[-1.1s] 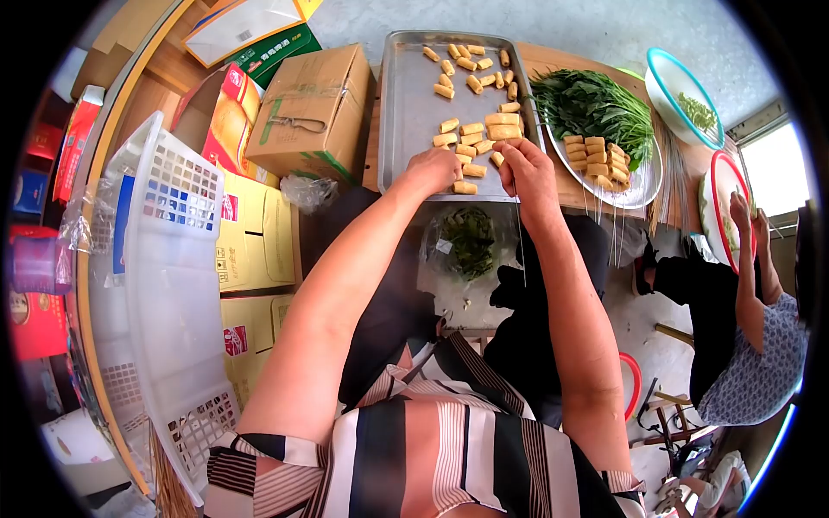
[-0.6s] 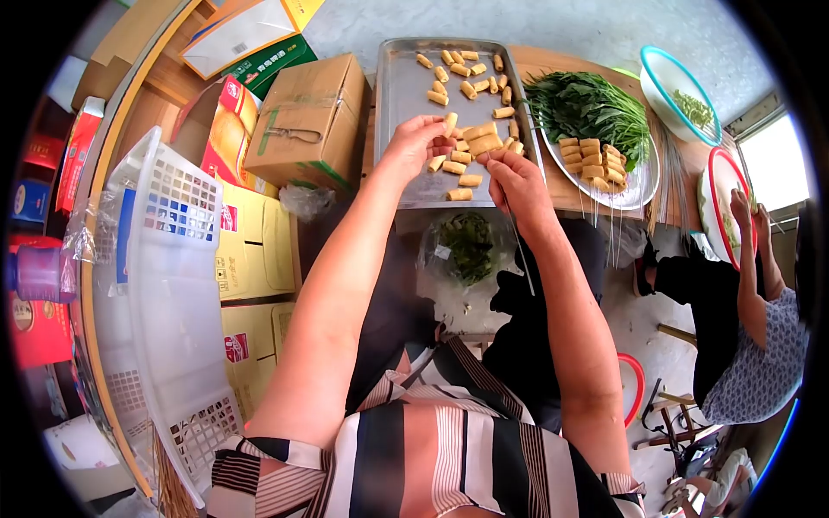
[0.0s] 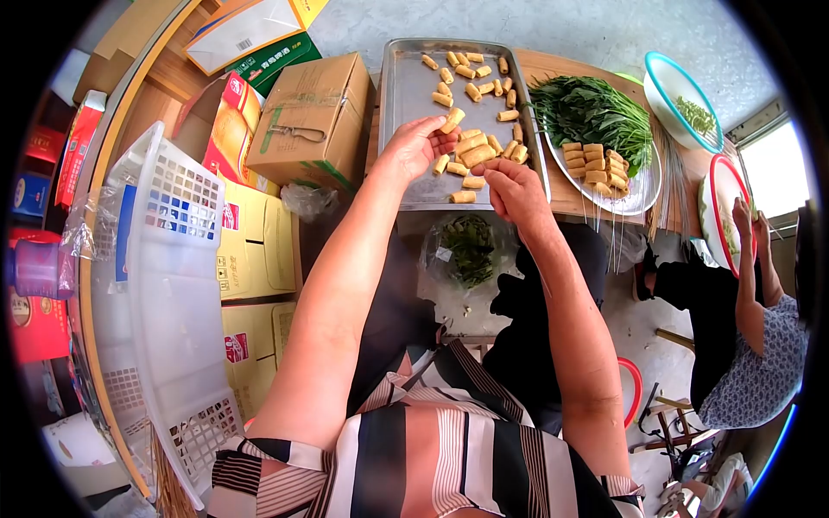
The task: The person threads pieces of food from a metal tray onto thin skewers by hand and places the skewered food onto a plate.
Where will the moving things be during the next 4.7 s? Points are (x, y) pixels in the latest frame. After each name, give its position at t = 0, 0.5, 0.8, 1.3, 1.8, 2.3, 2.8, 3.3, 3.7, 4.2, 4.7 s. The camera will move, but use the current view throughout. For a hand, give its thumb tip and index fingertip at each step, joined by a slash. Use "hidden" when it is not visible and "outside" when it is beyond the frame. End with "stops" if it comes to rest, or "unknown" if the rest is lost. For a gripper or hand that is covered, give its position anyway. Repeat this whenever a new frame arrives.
thin metal skewer with tofu rolls: (475, 152) (476, 152) (475, 152) (476, 150) (505, 140) (505, 142) (481, 151) (476, 154) stops
small yellow tofu roll: (452, 120) (451, 122) (452, 123) (467, 132) (500, 120) (499, 121) (469, 133) (464, 138) stops
small yellow tofu roll: (462, 197) (462, 197) (462, 197) (462, 197) (462, 197) (471, 199) (447, 119) (448, 118) (448, 117) (448, 118) (453, 124)
left hand: (441, 117)/(450, 120) (441, 117)/(449, 122) (441, 118)/(448, 123) (457, 126)/(463, 133) (468, 166)/(468, 173) (468, 196)/(470, 189) (434, 116)/(445, 119) (434, 114)/(446, 117) (434, 114)/(443, 117) (435, 113)/(444, 117) (442, 118)/(447, 122)
right hand: (488, 172)/(475, 175) (488, 175)/(474, 177) (487, 176)/(474, 179) (485, 173)/(477, 180) (509, 157)/(498, 163) (508, 160)/(498, 165) (493, 169)/(481, 178) (488, 174)/(477, 183) unknown

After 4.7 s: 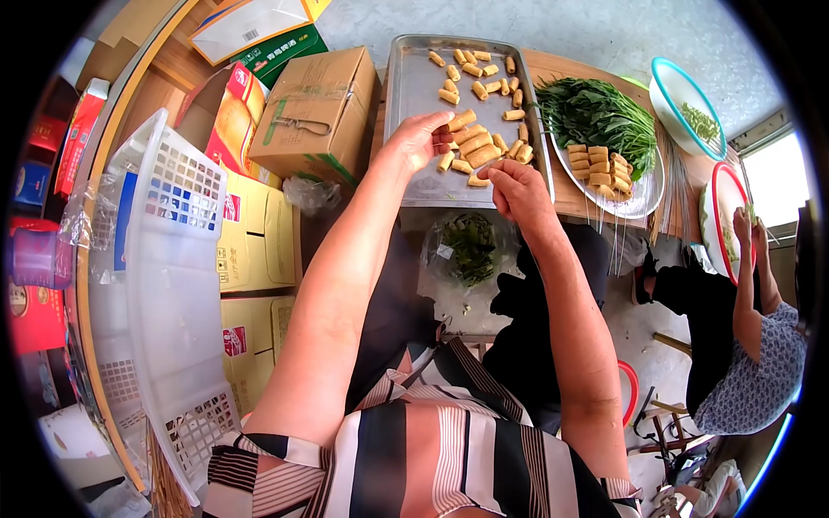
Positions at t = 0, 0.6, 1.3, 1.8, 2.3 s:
thin metal skewer with tofu rolls: (482, 152) (480, 152) (606, 151) (620, 175) (617, 180)
small yellow tofu roll: (470, 133) (470, 132) (600, 124) (618, 159) (619, 157)
small yellow tofu roll: (461, 120) (463, 121) (605, 113) (622, 152) (624, 148)
left hand: (449, 114)/(454, 119) (454, 115)/(462, 119) (455, 107)/(465, 114) (465, 115)/(473, 121) (473, 119)/(481, 125)
right hand: (491, 170)/(480, 178) (489, 168)/(480, 178) (608, 170)/(604, 169) (619, 190)/(618, 192) (626, 197)/(626, 195)

